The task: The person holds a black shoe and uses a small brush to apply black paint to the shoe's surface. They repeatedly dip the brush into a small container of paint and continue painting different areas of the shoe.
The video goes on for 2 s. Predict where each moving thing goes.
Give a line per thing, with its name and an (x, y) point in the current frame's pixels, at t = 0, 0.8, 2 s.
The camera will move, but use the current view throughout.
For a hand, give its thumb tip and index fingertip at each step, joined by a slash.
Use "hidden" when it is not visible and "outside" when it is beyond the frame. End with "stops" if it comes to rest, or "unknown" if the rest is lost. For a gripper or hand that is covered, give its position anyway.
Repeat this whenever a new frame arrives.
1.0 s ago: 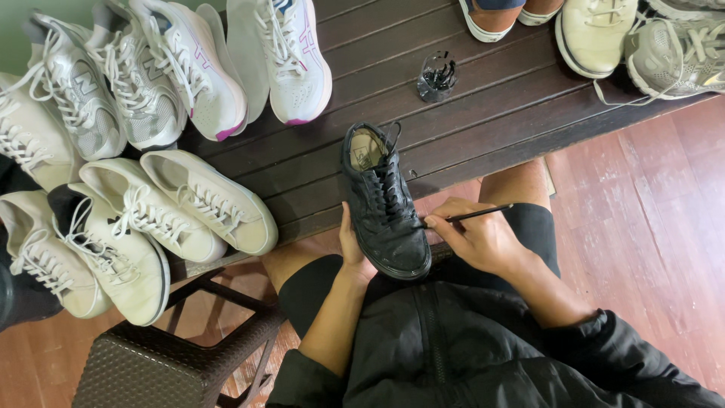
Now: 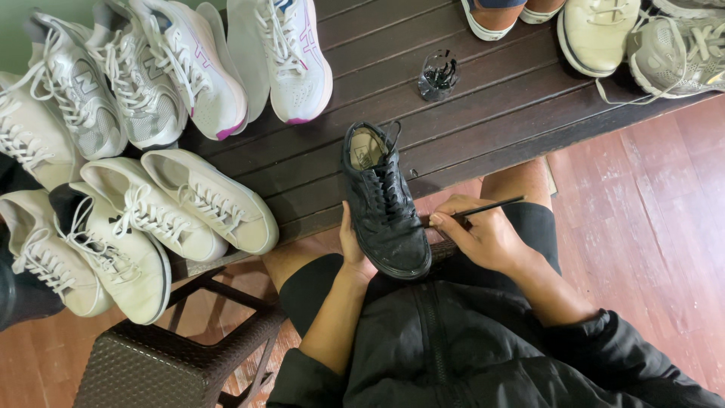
right hand: (433, 215)/(431, 226) (430, 218)/(430, 232) (427, 233)/(429, 246)

